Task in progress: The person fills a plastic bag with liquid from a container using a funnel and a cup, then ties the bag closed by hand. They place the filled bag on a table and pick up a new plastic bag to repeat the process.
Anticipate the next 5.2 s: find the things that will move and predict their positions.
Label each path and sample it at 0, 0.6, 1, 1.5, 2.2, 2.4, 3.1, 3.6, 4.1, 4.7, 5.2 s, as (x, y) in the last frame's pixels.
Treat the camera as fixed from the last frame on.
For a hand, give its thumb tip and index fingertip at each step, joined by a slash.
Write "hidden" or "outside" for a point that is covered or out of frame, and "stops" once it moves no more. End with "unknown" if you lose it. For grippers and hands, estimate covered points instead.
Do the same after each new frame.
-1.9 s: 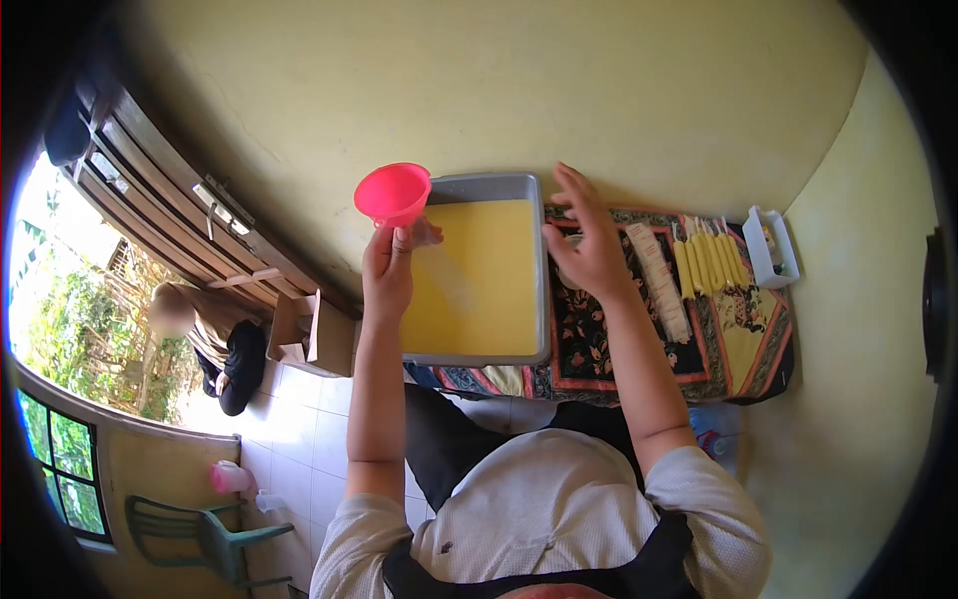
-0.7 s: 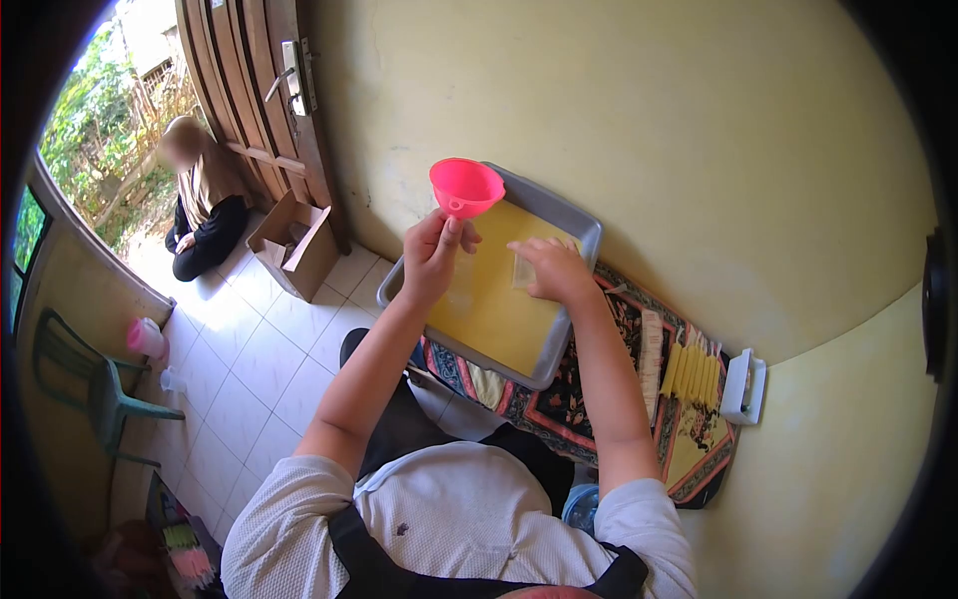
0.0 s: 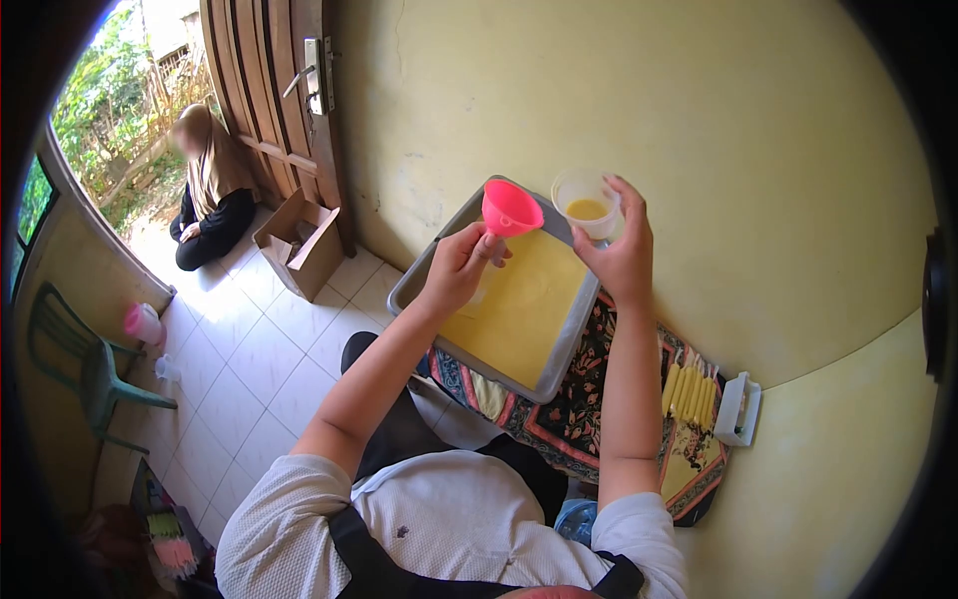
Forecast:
clear plastic cup: (587, 204) (552, 185) (551, 181) (564, 222) (531, 272) (561, 242) (552, 176) (548, 175) (567, 207) (558, 244) (614, 264)
right hand: (578, 229)/(611, 180) (574, 210)/(558, 169) (550, 212)/(524, 190) (559, 239)/(569, 190) (531, 291)/(542, 247) (558, 262)/(582, 215) (570, 209)/(559, 158) (566, 207)/(556, 154) (557, 229)/(590, 178) (544, 271)/(523, 256) (602, 276)/(637, 249)

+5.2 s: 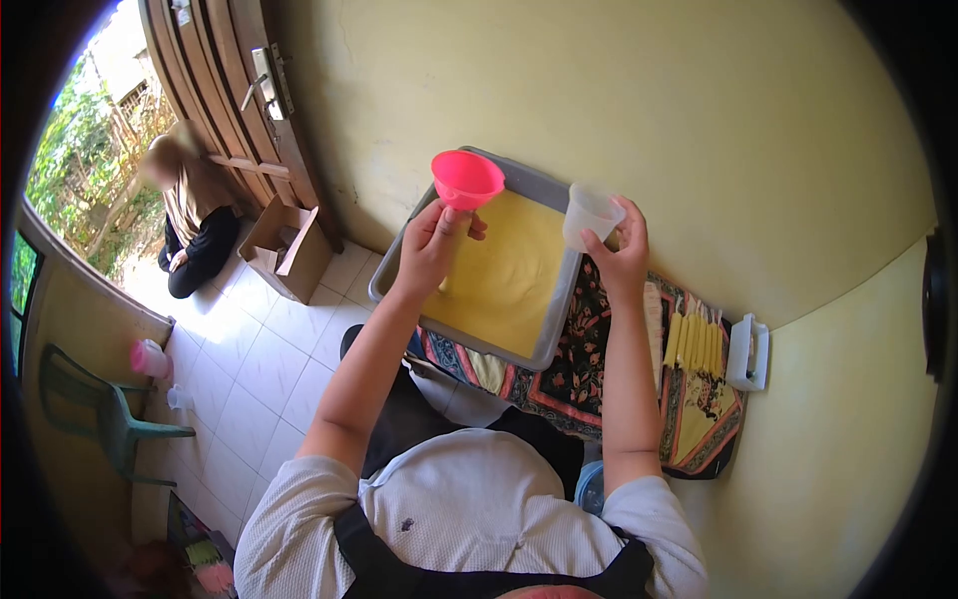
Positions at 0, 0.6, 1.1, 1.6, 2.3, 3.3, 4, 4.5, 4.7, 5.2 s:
pink funnel: (467, 180) (463, 179) (512, 179) (589, 170) (576, 225) (590, 238) (621, 289) stops
clear plastic cup: (591, 217) (613, 290) (649, 309) stops
narrow plastic bag: (448, 274) (453, 268) (462, 272) (446, 263) (459, 248) (486, 230) (477, 234) (502, 255) (511, 260) (510, 254)
left hand: (452, 208)/(473, 212) (448, 206)/(470, 213) (492, 201)/(506, 210) (508, 192)/(497, 217) (519, 189)/(495, 212) (484, 154)/(496, 169) (480, 173)/(485, 186) (514, 187)/(525, 188) (503, 186)/(517, 182) (483, 199)/(533, 221)
right hand: (583, 232)/(616, 198) (597, 302)/(631, 285) (528, 205)/(540, 170) (586, 190)/(597, 180) (568, 250)/(575, 241) (581, 262)/(593, 255) (616, 304)/(627, 295) (502, 226)/(513, 206) (498, 212)/(499, 213) (519, 198)/(502, 210)

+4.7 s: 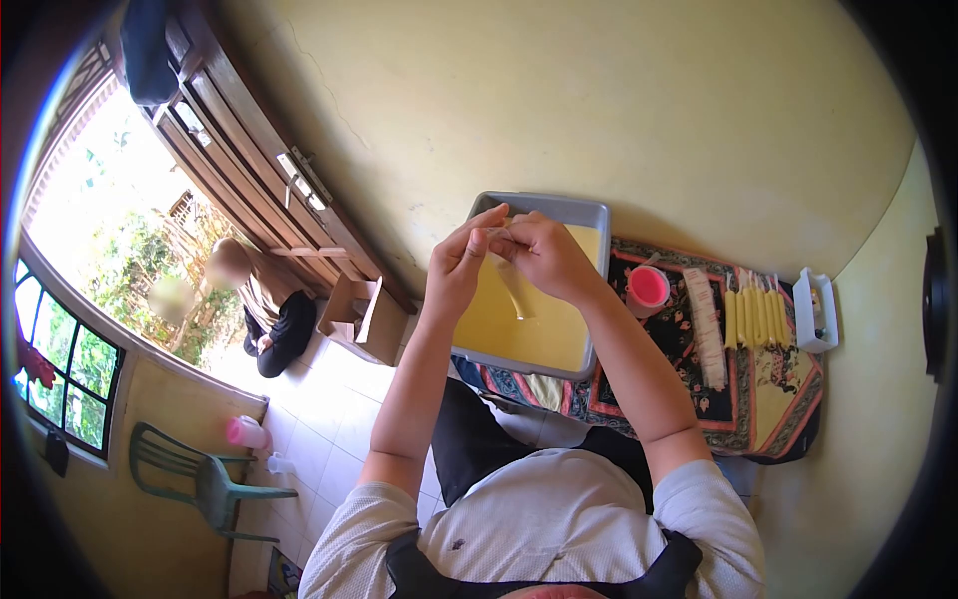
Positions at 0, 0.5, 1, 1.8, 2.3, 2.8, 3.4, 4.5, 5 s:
narrow plastic bag: (512, 285) (507, 280) (528, 297) (516, 301) (508, 304) (495, 310) (487, 308) (505, 298) (497, 294)
left hand: (482, 226)/(501, 216) (469, 241)/(525, 245) (508, 254)/(524, 277) (508, 256)/(519, 279) (511, 264)/(521, 286) (507, 256)/(513, 277) (510, 253)/(506, 274) (507, 256)/(508, 281) (494, 247)/(504, 267)
right hand: (487, 248)/(493, 247) (496, 232)/(490, 245) (511, 229)/(494, 248) (500, 226)/(497, 238) (510, 225)/(499, 252) (522, 262)/(509, 241) (525, 245)/(531, 247) (527, 247)/(530, 245) (507, 255)/(495, 238)

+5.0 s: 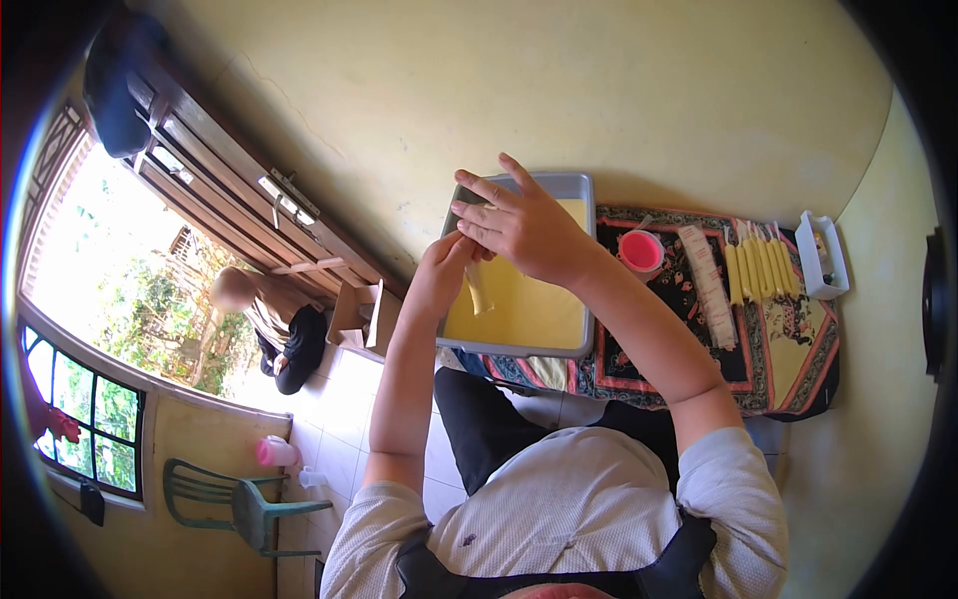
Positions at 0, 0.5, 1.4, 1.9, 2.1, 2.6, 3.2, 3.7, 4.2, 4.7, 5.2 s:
narrow plastic bag: (477, 283) (480, 298) (498, 263) (499, 276) (496, 280) (496, 272) (476, 295) (490, 275) (510, 270) stops
left hand: (468, 235)/(483, 254) (488, 247)/(491, 268) (467, 214)/(460, 205) (489, 235)/(494, 234) (479, 238)/(489, 236) (474, 236)/(481, 229) (469, 248)/(474, 243) (482, 234)/(477, 229) (490, 230)/(486, 223) (499, 226)/(498, 222) (494, 241)/(495, 228)
right hand: (480, 242)/(465, 227) (503, 233)/(503, 234) (489, 206)/(485, 211) (498, 214)/(489, 212) (498, 227)/(494, 223) (495, 235)/(490, 228) (494, 264)/(480, 253) (497, 237)/(494, 233) (500, 234)/(505, 222) (506, 231)/(507, 216) (502, 241)/(513, 209)

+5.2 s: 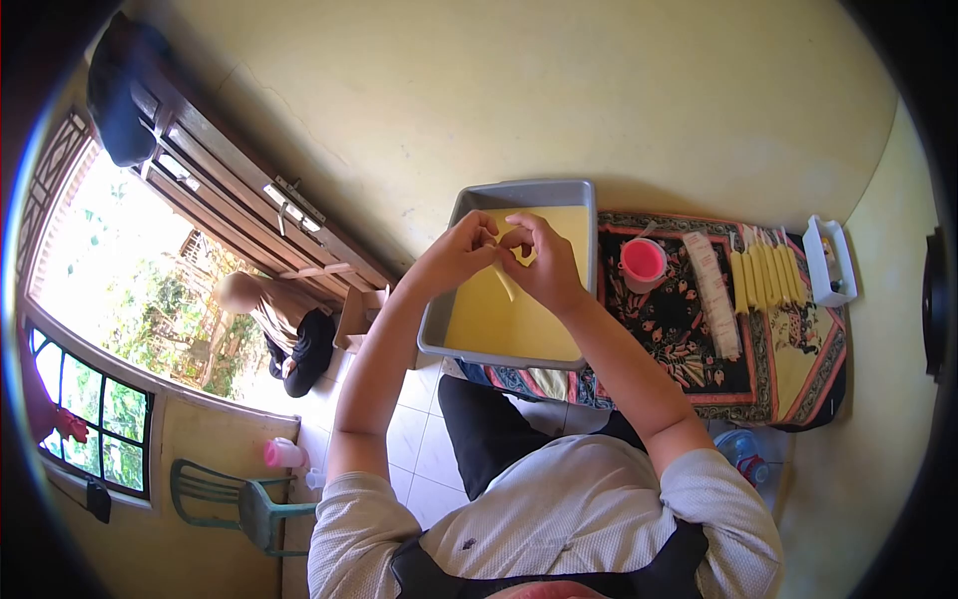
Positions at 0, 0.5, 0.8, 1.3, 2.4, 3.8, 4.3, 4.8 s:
narrow plastic bag: (504, 279) (512, 289) (511, 283) (506, 274) (508, 289) (534, 297) (530, 297) (521, 288)
left hand: (492, 253)/(493, 239) (500, 247)/(504, 241) (494, 243)/(491, 240) (498, 243)/(491, 235) (505, 267)/(500, 252) (507, 264)/(506, 263) (501, 269)/(497, 263) (500, 260)/(497, 253)
right hand: (499, 253)/(509, 221) (503, 256)/(503, 235) (504, 249)/(513, 222) (506, 246)/(524, 214) (506, 266)/(513, 254) (518, 266)/(522, 258) (511, 270)/(516, 260) (508, 263)/(518, 257)

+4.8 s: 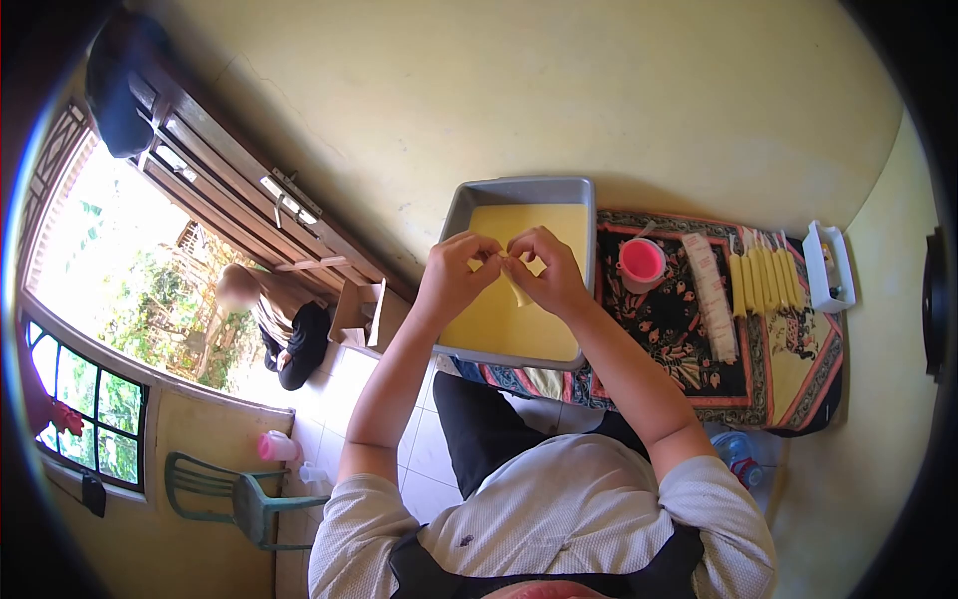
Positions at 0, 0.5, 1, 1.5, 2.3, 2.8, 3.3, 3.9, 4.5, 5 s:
narrow plastic bag: (518, 286) (513, 288) (519, 287) (505, 280) (515, 257) (514, 279) (468, 307) (473, 307) (484, 280) (517, 284)
left hand: (497, 258)/(494, 250) (501, 257)/(495, 254) (502, 262)/(499, 256) (484, 247)/(478, 241) (478, 225)/(478, 210) (506, 244)/(518, 263) (486, 243)/(487, 267) (488, 252)/(488, 275) (477, 260)/(490, 274) (488, 259)/(504, 258)
right hand: (505, 261)/(515, 255) (506, 264)/(515, 253) (512, 260)/(520, 257) (484, 238)/(491, 233) (494, 206)/(501, 204) (505, 201)/(512, 198) (491, 248)/(483, 235) (503, 238)/(509, 242) (501, 243)/(492, 242) (500, 228)/(503, 234)

